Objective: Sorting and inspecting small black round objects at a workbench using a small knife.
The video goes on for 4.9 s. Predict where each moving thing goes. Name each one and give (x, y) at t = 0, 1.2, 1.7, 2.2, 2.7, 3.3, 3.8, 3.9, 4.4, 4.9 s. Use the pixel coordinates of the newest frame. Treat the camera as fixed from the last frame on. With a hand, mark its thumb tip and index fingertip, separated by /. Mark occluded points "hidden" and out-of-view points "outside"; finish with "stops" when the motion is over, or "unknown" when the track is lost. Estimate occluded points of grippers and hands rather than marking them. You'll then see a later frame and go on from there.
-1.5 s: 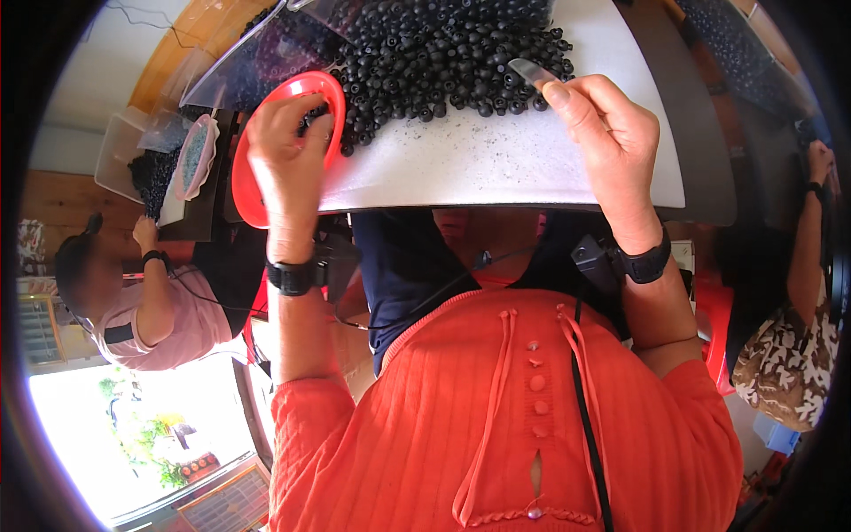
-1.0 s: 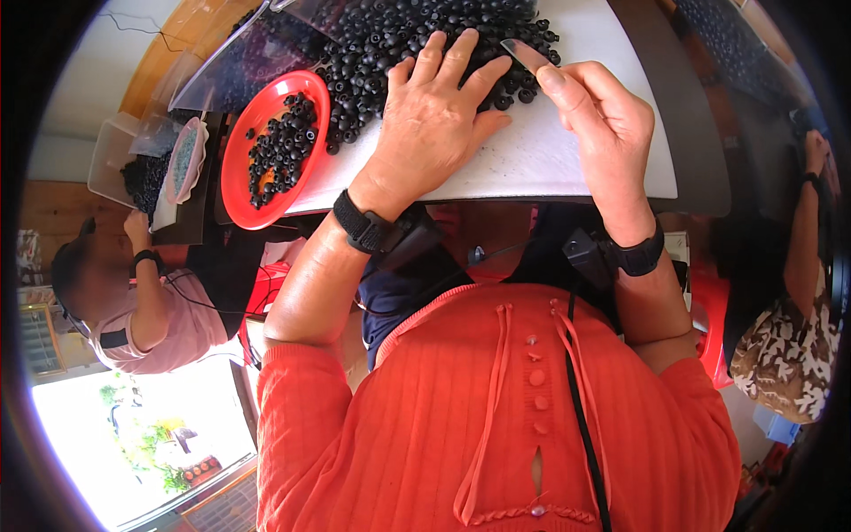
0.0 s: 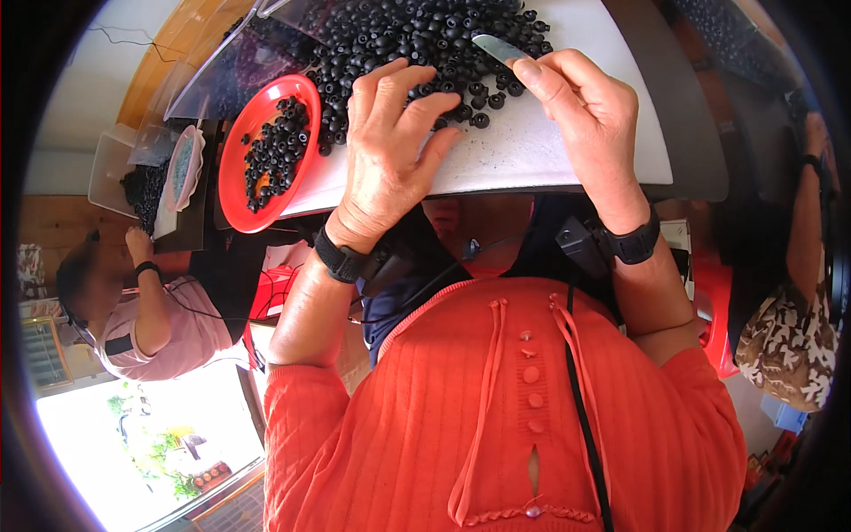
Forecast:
small metal knife: (503, 52) (472, 104) (471, 102) (472, 103) (471, 104) (464, 121) (480, 89) (489, 76) (489, 74) (477, 82)
small black bead: hidden (443, 123) (444, 115) (447, 114) (447, 115) (441, 115) (409, 96) (329, 78) hidden hidden
small black bead: hidden hidden hidden hidden hidden hidden hidden hidden (400, 122) (439, 128)
left hand: (448, 131)/(456, 100) (441, 129)/(450, 115) (428, 117)/(448, 100) (434, 116)/(451, 93) (435, 118)/(454, 91) (429, 117)/(451, 96) (396, 103)/(417, 74) (322, 87)/(334, 64) (394, 133)/(395, 115) (435, 138)/(435, 124)
right hand: (514, 67)/(532, 84) (483, 111)/(508, 112) (482, 106)/(508, 111) (485, 107)/(507, 113) (484, 110)/(511, 114) (479, 117)/(510, 120) (493, 96)/(512, 104) (502, 84)/(521, 98) (504, 87)/(513, 89) (499, 94)/(504, 93)

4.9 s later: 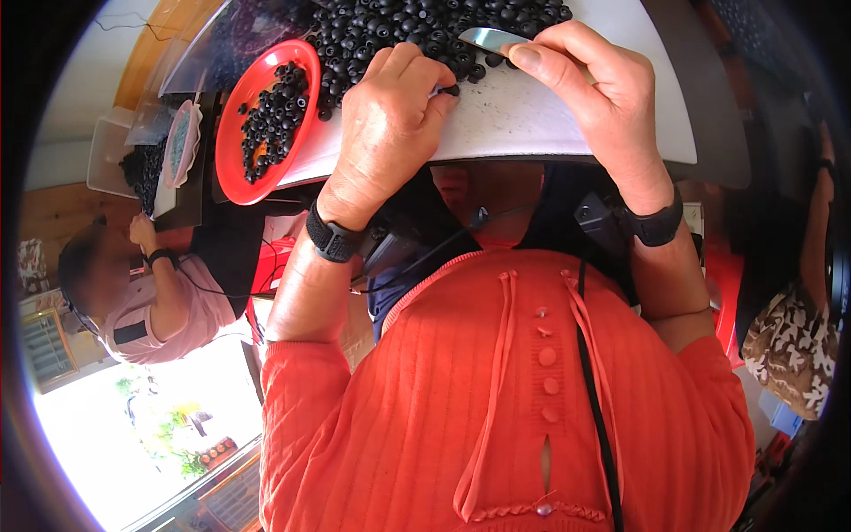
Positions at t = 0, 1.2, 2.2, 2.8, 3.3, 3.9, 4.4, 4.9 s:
small metal knife: (495, 41) (485, 56) (482, 63) (481, 62) (482, 61) (481, 60) (478, 65) (495, 47)
small black bead: (451, 90) (453, 74) (463, 74) (463, 73) (464, 70) (463, 70) (460, 70) (256, 84)
left hand: (447, 101)/(447, 86) (441, 75)/(461, 54) (448, 72)/(474, 47) (451, 70)/(474, 44) (449, 70)/(473, 44) (449, 70)/(472, 45) (452, 69)/(473, 46) (257, 86)/(253, 66)
right hand: (519, 55)/(524, 55) (505, 59)/(525, 66) (498, 63)/(530, 79) (499, 63)/(527, 80) (498, 63)/(526, 76) (497, 63)/(530, 78) (493, 69)/(530, 83) (511, 53)/(535, 68)

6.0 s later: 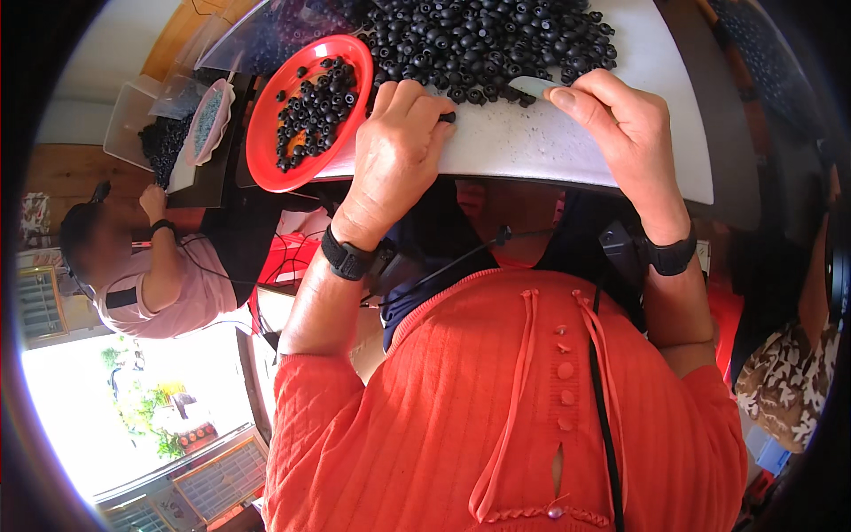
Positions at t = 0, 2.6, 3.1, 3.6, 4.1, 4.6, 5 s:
small metal knife: (537, 88) (542, 80) (532, 93) (531, 95) (570, 70) (574, 73) (576, 86)
small black bead: (447, 117) (521, 101) (521, 104) (522, 104) hidden hidden hidden
left hand: (446, 128)/(448, 111) (507, 101)/(524, 84) (512, 103)/(530, 81) (512, 101)/(531, 84) (321, 73)/(326, 47) (506, 110)/(516, 87) (511, 104)/(522, 88)
right hand: (554, 94)/(578, 111) (558, 89)/(578, 107) (548, 96)/(571, 112) (546, 99)/(572, 118) (581, 76)/(582, 90) (589, 86)/(593, 100) (594, 95)/(596, 111)

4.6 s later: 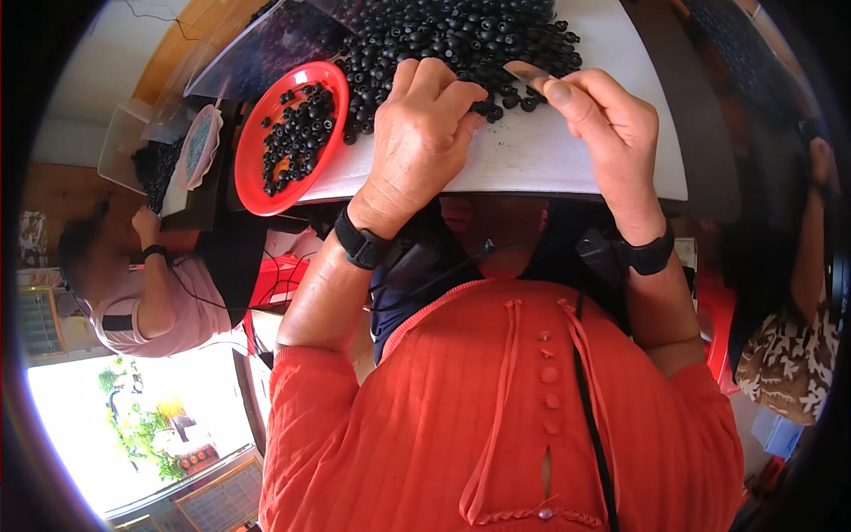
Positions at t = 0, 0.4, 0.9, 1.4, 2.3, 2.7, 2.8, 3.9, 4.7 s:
small metal knife: (532, 76) (533, 87) (530, 88) (507, 103) (504, 105) (502, 105) (501, 107) (496, 114) (498, 121)
small black bead: hidden hidden hidden (468, 148) (466, 148) (469, 144) (468, 143) (462, 144) (477, 133)
left hand: (474, 119)/(481, 95) (479, 113)/(487, 96) (475, 116)/(477, 101) (459, 162)/(457, 142) (468, 162)/(463, 138) (468, 157)/(469, 140) (466, 154)/(469, 138) (459, 151)/(460, 133) (476, 145)/(488, 118)
right hand: (546, 86)/(553, 99) (550, 94)/(556, 109) (547, 96)/(555, 111) (526, 109)/(546, 123) (522, 112)/(545, 125) (517, 109)/(544, 124) (515, 109)/(543, 123) (514, 118)/(545, 131) (515, 122)/(540, 131)

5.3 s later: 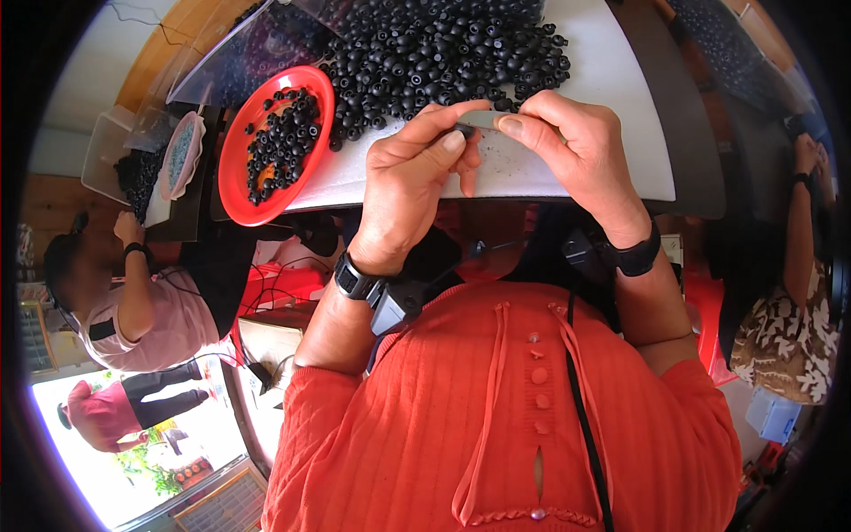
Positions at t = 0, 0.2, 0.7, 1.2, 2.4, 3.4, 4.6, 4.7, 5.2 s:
small metal knife: (485, 120) (482, 120) (487, 114) (486, 115) (518, 81) (508, 95) (484, 116) (485, 113) (487, 108)
small black bead: (464, 130) (463, 130) (466, 129) (480, 128) (269, 116) hidden hidden hidden hidden
small black bead: hidden hidden hidden hidden (428, 122) (416, 129) (476, 129) stops
left hand: (462, 136)/(482, 107) (457, 132)/(477, 103) (454, 130)/(475, 104) (468, 124)/(492, 97) (262, 115)/(261, 100) (416, 143)/(407, 124) (458, 129)/(468, 112) stops
right hand: (504, 119)/(527, 129) (503, 120)/(526, 131) (508, 115)/(527, 125) (506, 115)/(530, 128) (536, 88)/(538, 102) (529, 98)/(538, 112) (505, 115)/(527, 126) stops

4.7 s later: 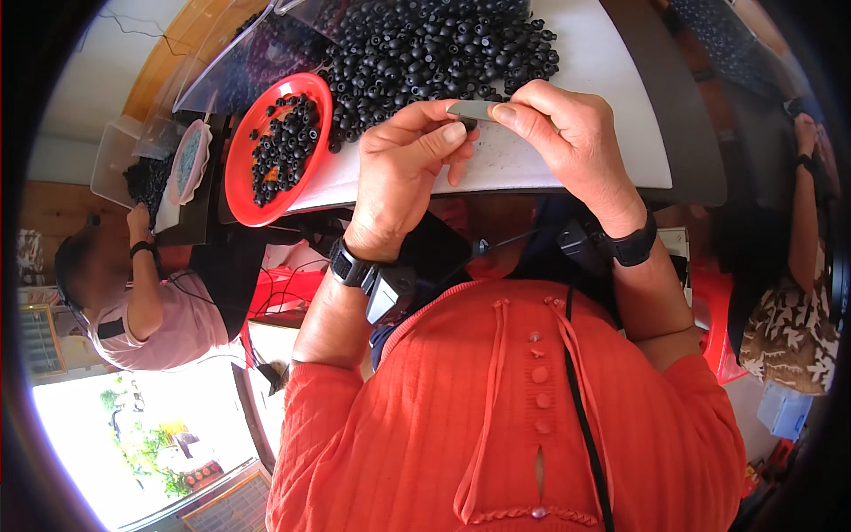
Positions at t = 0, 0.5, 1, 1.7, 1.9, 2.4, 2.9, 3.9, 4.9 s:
small metal knife: (476, 110) (478, 105) (475, 104) (475, 111) (488, 94) (484, 102) (478, 106) hidden (471, 116)
left hand: (453, 125)/(463, 104) (453, 125)/(461, 107) (468, 123)/(480, 111) (467, 120)/(482, 97) (466, 115)/(483, 93) (454, 122)/(467, 101) (465, 123)/(479, 109) (466, 122)/(485, 97) (462, 120)/(480, 97)

